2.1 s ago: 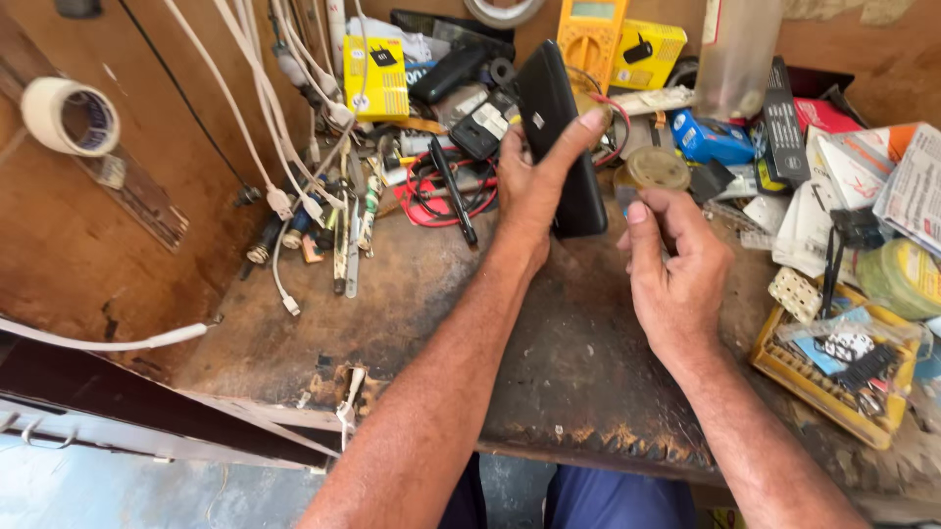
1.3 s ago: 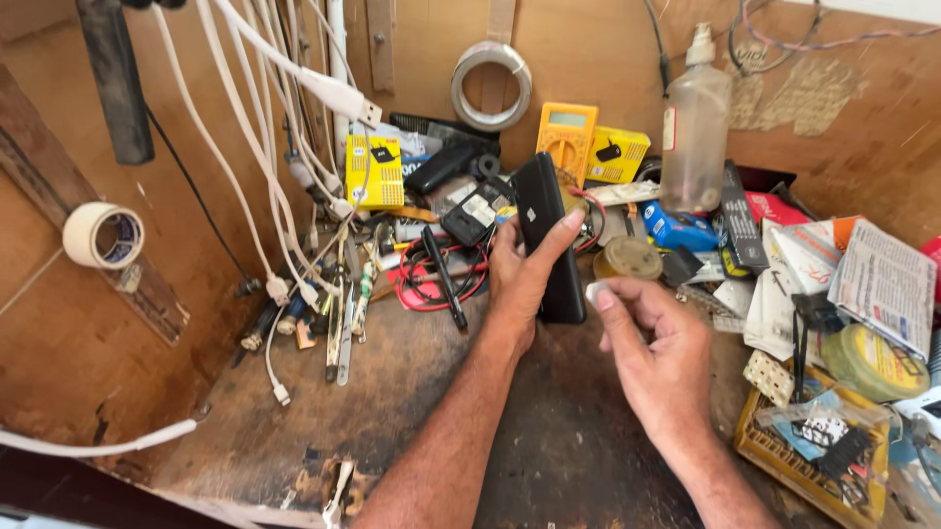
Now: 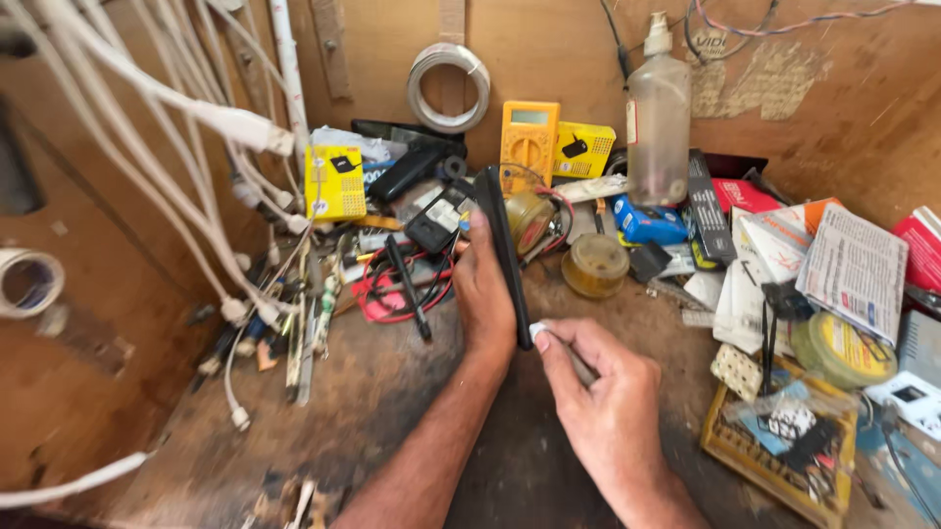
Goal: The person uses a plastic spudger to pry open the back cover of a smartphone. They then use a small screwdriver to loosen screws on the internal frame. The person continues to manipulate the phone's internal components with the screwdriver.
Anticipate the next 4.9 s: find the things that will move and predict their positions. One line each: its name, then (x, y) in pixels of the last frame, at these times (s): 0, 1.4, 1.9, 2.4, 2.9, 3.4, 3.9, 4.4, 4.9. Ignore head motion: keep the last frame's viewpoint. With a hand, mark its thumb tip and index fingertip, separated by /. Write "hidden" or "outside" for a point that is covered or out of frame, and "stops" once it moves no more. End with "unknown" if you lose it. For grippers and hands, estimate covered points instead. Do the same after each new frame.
flat white and blue spudger: (579, 366) (586, 293) (586, 295) (584, 322) (585, 325) (583, 334) (581, 329) (571, 348) (581, 349)
left hand: (475, 220)/(512, 258) (498, 224)/(538, 223) (494, 223)/(529, 234) (494, 219)/(533, 232) (491, 223)/(518, 236) (489, 223)/(516, 237) (489, 208)/(523, 249) (488, 206)/(524, 241) (501, 206)/(500, 216)
right hand: (544, 340)/(545, 332) (544, 268)/(537, 266) (539, 261)/(536, 256) (545, 303)/(540, 301) (546, 298)/(543, 295) (541, 305)/(542, 298) (542, 310)/(537, 309) (532, 331)/(535, 318) (540, 323)/(545, 306)

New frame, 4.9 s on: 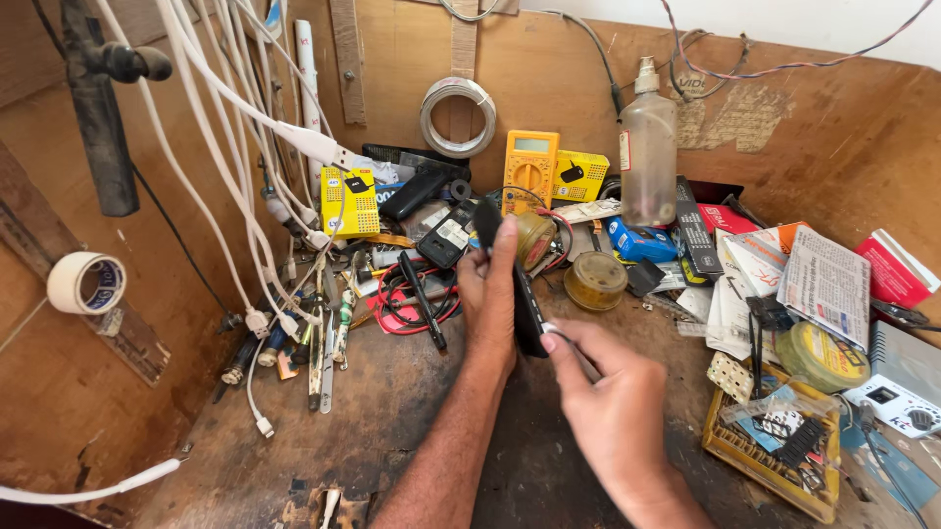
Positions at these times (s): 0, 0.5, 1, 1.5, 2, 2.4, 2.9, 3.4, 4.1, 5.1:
black smartphone: (519, 287) (522, 293) (517, 290) (502, 277) (498, 278) (492, 284) (479, 281) (518, 278) (529, 295) (512, 288)
flat white and blue spudger: (587, 361) (594, 357) (584, 374) (588, 374) (582, 370) (583, 364) (567, 372) (612, 373) (620, 359) (619, 351)
left hand: (506, 229)/(501, 239) (528, 243)/(491, 225) (515, 237)/(484, 220) (487, 224)/(489, 232) (481, 225)/(484, 233) (471, 230)/(480, 240) (454, 232)/(473, 243) (471, 235)/(518, 227) (530, 251)/(515, 250) (499, 244)/(497, 246)
right hand: (547, 338)/(550, 322) (564, 341)/(557, 330) (556, 350)/(561, 327) (560, 352)/(565, 331) (549, 349)/(548, 327) (543, 348)/(538, 336) (549, 357)/(531, 334) (597, 326)/(602, 326) (586, 326)/(599, 313) (586, 321)/(586, 311)

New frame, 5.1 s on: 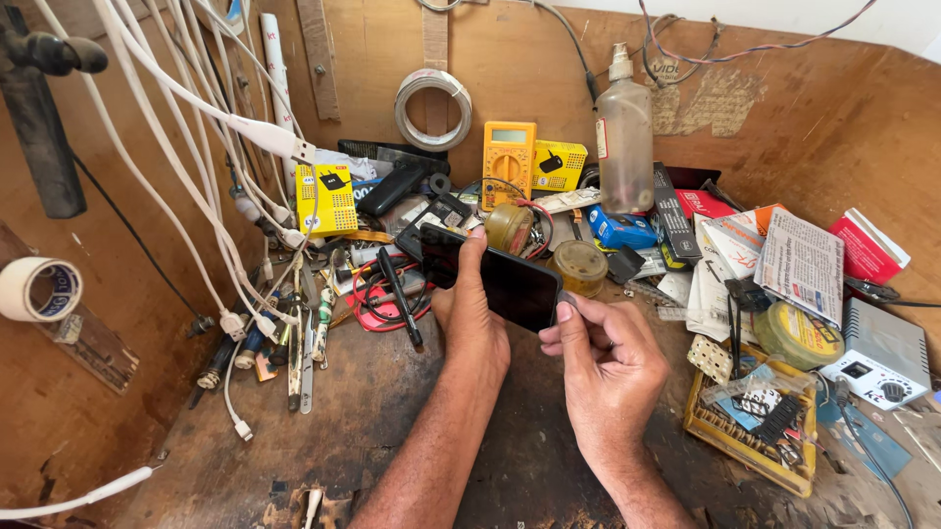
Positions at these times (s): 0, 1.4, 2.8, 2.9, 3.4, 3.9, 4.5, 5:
flat white and blue spudger: (597, 338) (615, 338) (622, 325) (617, 330) (608, 320) (612, 321) (597, 319) (613, 295)
left hand: (477, 236)/(476, 238) (505, 245)/(455, 251) (506, 243)/(459, 251) (505, 244)/(459, 252) (507, 242)/(464, 252) (452, 227)/(459, 228) (435, 227)/(446, 248) (441, 224)/(452, 244)
right hand: (564, 309)/(565, 300) (580, 324)/(579, 320) (581, 308)/(575, 306) (578, 310)/(573, 306) (577, 305)/(573, 298) (568, 316)/(565, 310) (566, 320)/(562, 301) (574, 299)/(572, 301)

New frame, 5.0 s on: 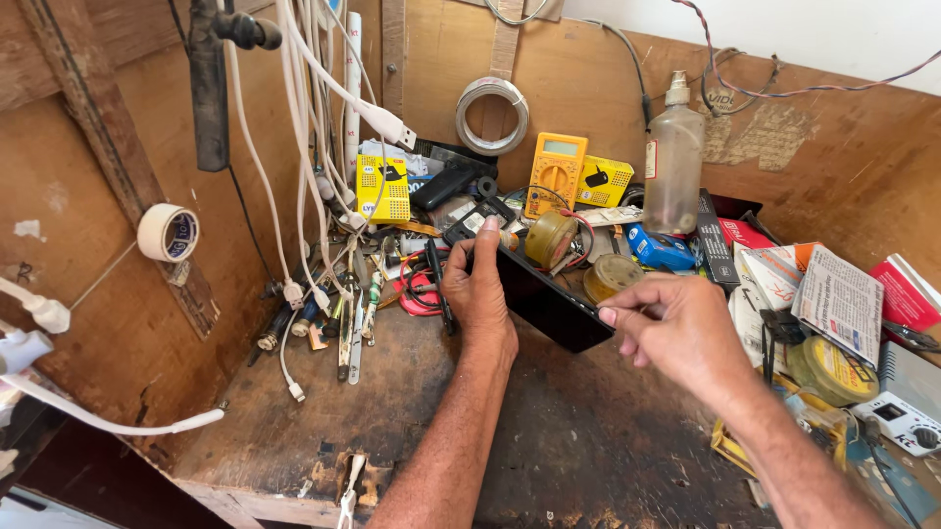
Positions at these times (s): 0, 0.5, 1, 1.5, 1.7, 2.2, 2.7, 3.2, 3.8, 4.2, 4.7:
black smartphone: (537, 294) (536, 301) (535, 297) (531, 297) (531, 296) (545, 301) (543, 299) (539, 311) (544, 318) stops
flat white and blue spudger: (647, 314) (647, 339) (630, 303) (606, 305) (598, 304) (609, 286) (684, 325) (689, 349) (695, 386) stops
left hand: (487, 227)/(495, 248) (487, 230)/(495, 251) (488, 227)/(496, 249) (490, 228)/(498, 248) (491, 229)/(499, 250) (492, 229)/(501, 254) (487, 229)/(487, 243) (499, 229)/(506, 238) (501, 231)/(524, 250) (550, 288)/(507, 249) (573, 317)/(497, 251)
right hand: (608, 314)/(606, 315) (618, 327)/(614, 311) (592, 293)/(590, 277) (573, 293)/(575, 281) (574, 303)/(570, 282) (578, 285)/(583, 276) (649, 310)/(651, 299) (638, 342)/(649, 325) (602, 390)/(600, 355) (597, 386)/(592, 350) (609, 381)/(607, 337)

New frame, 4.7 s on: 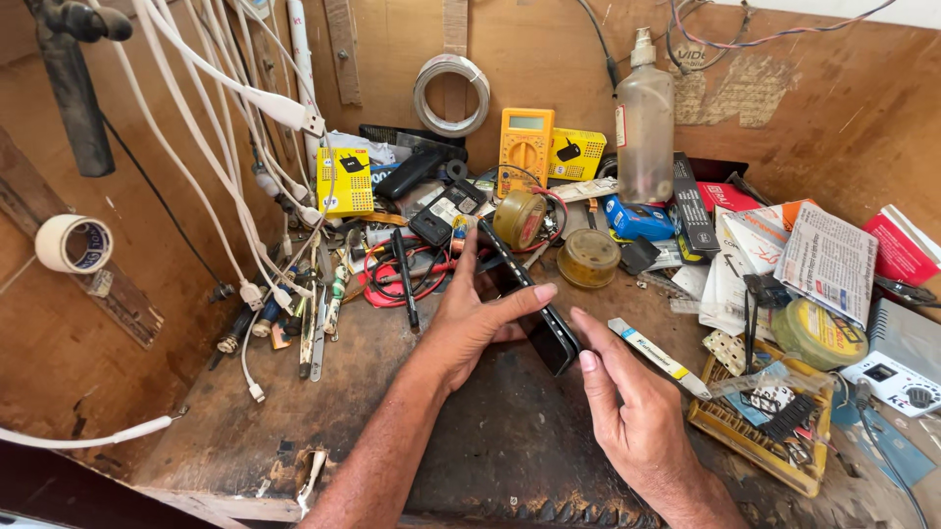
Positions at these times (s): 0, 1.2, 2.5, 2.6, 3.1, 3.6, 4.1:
black smartphone: (525, 297) (515, 302) (475, 316) (474, 315) (477, 316) (482, 318) (485, 322)
black phone back cover: hidden (554, 295) (571, 297) (571, 298) (569, 297) (582, 293) (592, 303)
left hand: (544, 297)/(472, 234) (520, 306)/(493, 246) (461, 286)/(489, 266) (462, 286)/(490, 267) (471, 286)/(492, 269) (475, 287)/(502, 270) (477, 290)/(508, 270)
right hand: (584, 359)/(580, 315) (609, 343)/(603, 301) (633, 340)/(618, 304) (635, 339)/(620, 304) (635, 342)/(620, 305) (648, 339)/(634, 302) (667, 353)/(651, 317)

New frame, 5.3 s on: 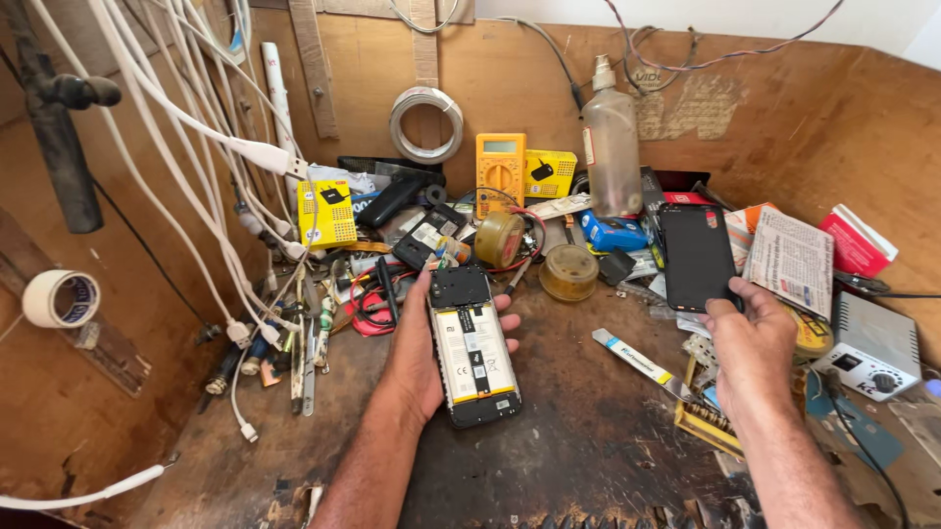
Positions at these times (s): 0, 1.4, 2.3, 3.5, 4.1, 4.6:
black smartphone: (473, 347) (478, 350) (479, 349) (500, 331) (504, 330) (516, 338)
flat white and blue spudger: (641, 363) (641, 363) (637, 362) (634, 377) (606, 337) (599, 337)
left hand: (421, 273)/(489, 284) (423, 274)/(499, 286) (422, 278)/(498, 284) (446, 265)/(516, 268) (450, 263)/(517, 267) (516, 309)/(522, 271)
right hand: (712, 305)/(727, 282) (674, 313)/(695, 282) (601, 368)/(605, 350) (616, 369)/(617, 344) (594, 328)/(593, 305) (583, 333)/(582, 312)

